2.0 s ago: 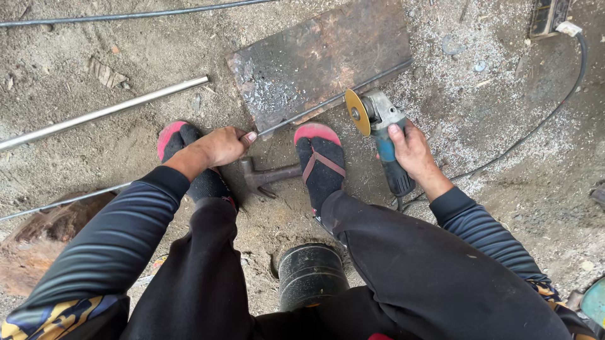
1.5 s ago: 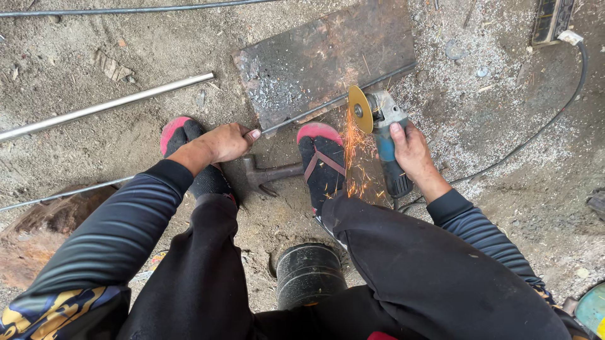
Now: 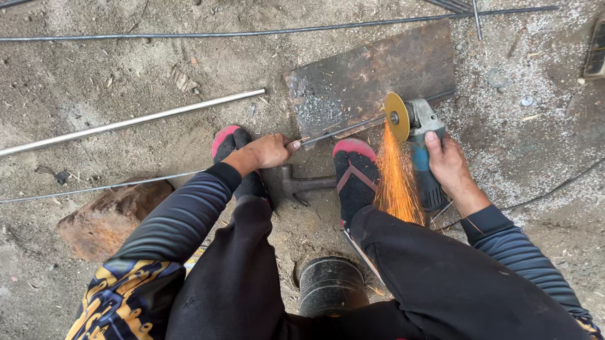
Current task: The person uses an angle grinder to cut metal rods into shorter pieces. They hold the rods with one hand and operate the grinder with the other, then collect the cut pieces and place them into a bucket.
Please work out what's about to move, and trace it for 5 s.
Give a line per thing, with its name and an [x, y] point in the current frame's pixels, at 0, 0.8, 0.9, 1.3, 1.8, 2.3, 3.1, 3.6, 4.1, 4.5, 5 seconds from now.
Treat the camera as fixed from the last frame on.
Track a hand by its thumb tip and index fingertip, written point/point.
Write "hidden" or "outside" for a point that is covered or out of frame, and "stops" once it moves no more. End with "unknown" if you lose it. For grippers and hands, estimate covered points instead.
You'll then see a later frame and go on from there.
angle grinder with yellow disc: [421, 146] [421, 145] [420, 145] [420, 143] [419, 145] [428, 112] [485, 115] [482, 115] [479, 117] stops
long thin metal rod: [241, 161] [246, 160] [245, 160] [245, 159] [246, 160] [207, 147] [238, 130] [242, 151] stops
left hand: [300, 142]/[287, 150] [300, 142]/[287, 152] [300, 142]/[287, 152] [300, 141]/[286, 154] [300, 142]/[288, 153] [262, 119]/[256, 123] [267, 112]/[257, 116] [278, 139]/[264, 150] [285, 139]/[261, 156] [281, 140]/[260, 155] [280, 140]/[257, 156]
right hand: [427, 131]/[427, 137] [429, 132]/[424, 140] [429, 131]/[424, 137] [429, 130]/[424, 137] [427, 130]/[425, 137] [453, 92]/[424, 101] [537, 98]/[491, 86] [525, 108]/[482, 100] [523, 109]/[477, 102] [523, 111]/[477, 106] [522, 111]/[475, 107]

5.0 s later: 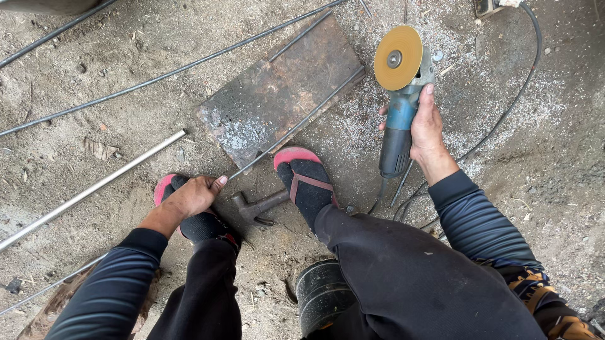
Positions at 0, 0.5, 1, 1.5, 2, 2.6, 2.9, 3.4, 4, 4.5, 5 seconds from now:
angle grinder with yellow disc: [402, 102] [399, 104] [403, 105] [411, 104] [413, 103] [409, 103] [409, 103] [408, 103] [362, 147] [366, 144] [364, 136]
long thin metal rod: [197, 199] [196, 195] [181, 175] [186, 179] [197, 190] [204, 187] [205, 187] [206, 186] [210, 191] stops
left hand: [226, 178]/[211, 200] [225, 173]/[217, 184] [219, 122]/[185, 98] [224, 142]/[207, 128] [235, 163]/[228, 179] [239, 164]/[229, 188] [240, 163]/[228, 189] [242, 161]/[228, 187] [249, 160]/[240, 187] [256, 158]/[246, 186] [257, 156]/[248, 185]
right hand: [434, 84]/[396, 89] [432, 87]/[395, 91] [437, 90]/[401, 90] [446, 91]/[409, 91] [450, 90]/[408, 92] [443, 90]/[404, 92] [442, 89]/[404, 92] [439, 89]/[402, 92] [363, 134]/[361, 133] [364, 131]/[366, 129] [366, 122]/[370, 127]

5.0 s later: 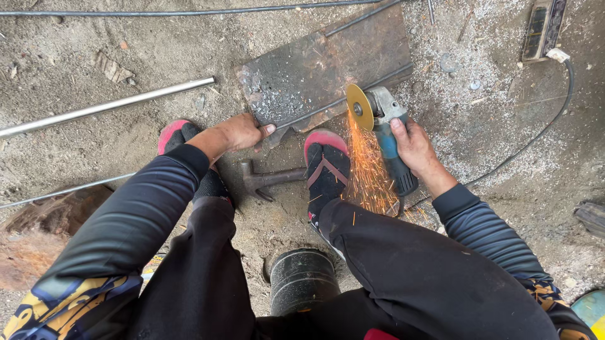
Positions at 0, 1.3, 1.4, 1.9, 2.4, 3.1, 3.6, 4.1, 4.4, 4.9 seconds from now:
angle grinder with yellow disc: [386, 135] [387, 126] [387, 126] [387, 126] [387, 125] [394, 85] [422, 50] [461, 89] [464, 99] [455, 100]
long thin metal rod: [216, 149] [213, 151] [213, 152] [213, 151] [213, 151] [172, 157] [144, 155] [192, 147] [203, 148] [207, 147]
left hand: [276, 126]/[256, 152] [278, 126]/[259, 150] [278, 127]/[259, 151] [278, 126]/[258, 151] [278, 126]/[259, 150] [258, 120]/[244, 135] [136, 147]/[124, 147] [206, 142]/[186, 156] [213, 141]/[187, 159] [220, 139]/[195, 156]
right hand: [394, 122]/[391, 129] [395, 111]/[393, 119] [393, 109]/[394, 117] [393, 109]/[390, 114] [394, 109]/[388, 114] [415, 60]/[390, 70] [467, 26]/[424, 20] [509, 83]/[459, 65] [513, 97]/[462, 80] [503, 95]/[454, 80]

